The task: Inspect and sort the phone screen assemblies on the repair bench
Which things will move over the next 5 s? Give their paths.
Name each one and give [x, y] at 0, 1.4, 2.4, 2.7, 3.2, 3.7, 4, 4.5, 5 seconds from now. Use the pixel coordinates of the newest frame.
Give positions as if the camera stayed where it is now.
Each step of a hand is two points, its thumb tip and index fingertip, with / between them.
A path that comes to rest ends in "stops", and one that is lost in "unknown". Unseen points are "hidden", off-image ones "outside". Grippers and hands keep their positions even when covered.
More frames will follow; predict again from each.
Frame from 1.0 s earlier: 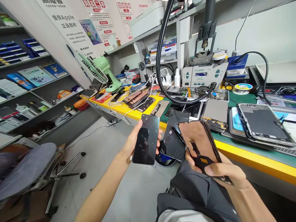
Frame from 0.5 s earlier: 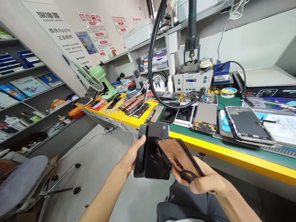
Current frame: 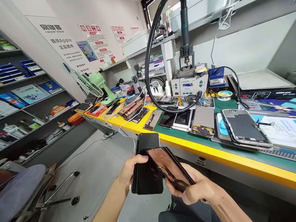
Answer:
stack of copper-backed phone screens: [172, 170] [182, 169] [193, 170] [195, 171] [196, 170] [193, 170] stops
black phone screen: [136, 166] [133, 127] [143, 119] [142, 120] [142, 120] [141, 120] [141, 117] [143, 117] [143, 117]
black phone screen: [150, 164] [142, 114] [154, 122] stops
left hand: [148, 158]/[156, 154] [143, 122]/[139, 122] [153, 114]/[150, 115] [152, 116]/[149, 116] [152, 116]/[149, 117] [151, 116]/[147, 117] [150, 115]/[144, 115] [152, 121]/[146, 119] [152, 120]/[147, 119]
right hand: [188, 206]/[167, 179] [198, 205]/[172, 167] [213, 207]/[180, 169] [213, 204]/[180, 167] [212, 203]/[181, 167] [207, 202]/[179, 168] [208, 204]/[179, 170] [208, 200]/[179, 167] [204, 196]/[179, 168]

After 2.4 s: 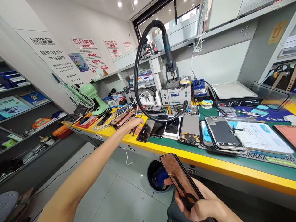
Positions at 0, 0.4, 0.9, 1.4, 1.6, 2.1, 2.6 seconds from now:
left hand: [144, 124]/[142, 125] [143, 126]/[140, 126] [143, 126]/[140, 127] [142, 126]/[138, 127] [141, 125]/[135, 126] [143, 131]/[137, 129] [144, 130]/[139, 129]
right hand: [200, 219]/[170, 180] [200, 215]/[170, 179] [199, 214]/[171, 178] [196, 213]/[170, 179] [197, 216]/[170, 181] [196, 212]/[170, 179] [193, 207]/[170, 179]

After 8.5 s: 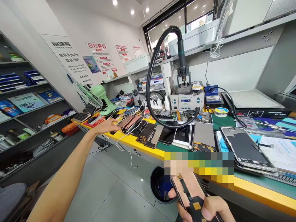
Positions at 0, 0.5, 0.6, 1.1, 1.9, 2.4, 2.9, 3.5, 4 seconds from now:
stack of copper-backed phone screens: [189, 188] [187, 186] [189, 186] [179, 168] [183, 176] [182, 180] [175, 198] [171, 208] [172, 210]
copper-backed screen with small connector: [114, 128] [122, 132] [128, 135] [154, 152] [173, 170] [177, 176] [173, 196] [170, 206] [171, 208]
left hand: [121, 128]/[120, 123] [111, 141]/[129, 134] [117, 144]/[134, 137] [154, 162]/[153, 149] [178, 179]/[167, 167] [172, 163]/[167, 161] [154, 158]/[167, 152] [141, 161]/[160, 159] [139, 163]/[156, 158]

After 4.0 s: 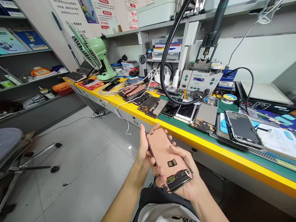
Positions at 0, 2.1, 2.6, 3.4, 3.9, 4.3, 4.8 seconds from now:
stack of copper-backed phone screens: [168, 160] [169, 148] [171, 148] [176, 149] [171, 132] stops
copper-backed screen with small connector: [168, 159] [169, 147] [172, 147] [176, 148] [170, 132] hidden hidden
copper-backed screen with long flex cable: [135, 91] [135, 91] [134, 89] [127, 82] [152, 121] [161, 128] [165, 132]
left hand: [142, 124]/[159, 123] [128, 95]/[124, 92] [128, 91]/[125, 90] [120, 84]/[131, 86] [150, 125]/[151, 120] [159, 138]/[153, 125] [164, 143]/[160, 129]
right hand: [170, 146]/[154, 150] [180, 163]/[156, 148] unknown

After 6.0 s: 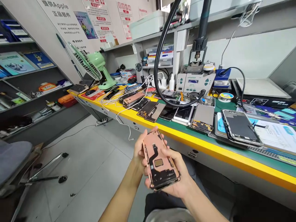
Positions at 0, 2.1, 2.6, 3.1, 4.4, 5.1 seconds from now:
stack of copper-backed phone screens: [160, 160] hidden hidden [175, 150] [179, 158] [183, 161]
copper-backed screen with long flex cable: [159, 159] hidden hidden [174, 150] [178, 158] [182, 161]
copper-backed screen with orange connector: [134, 99] [134, 97] [131, 94] [135, 112] [139, 127] [151, 147]

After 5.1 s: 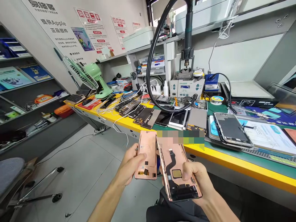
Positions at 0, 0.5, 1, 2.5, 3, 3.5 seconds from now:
stack of copper-backed phone screens: [178, 168] [174, 175] [168, 189] [171, 190] [182, 175] [198, 165]
copper-backed screen with long flex cable: [177, 168] [174, 176] [165, 189] [170, 190] [182, 175] [198, 165]
copper-backed screen with orange connector: [147, 155] [150, 172] [152, 192] hidden hidden hidden
left hand: [148, 154]/[146, 148] [152, 165]/[151, 160] [156, 168]/[158, 167] [163, 170]/[159, 165] unknown
right hand: [182, 176]/[175, 167] [180, 184]/[174, 172] [170, 191]/[168, 181] [168, 176]/[165, 170] [186, 182]/[183, 176] [212, 170]/[201, 156]

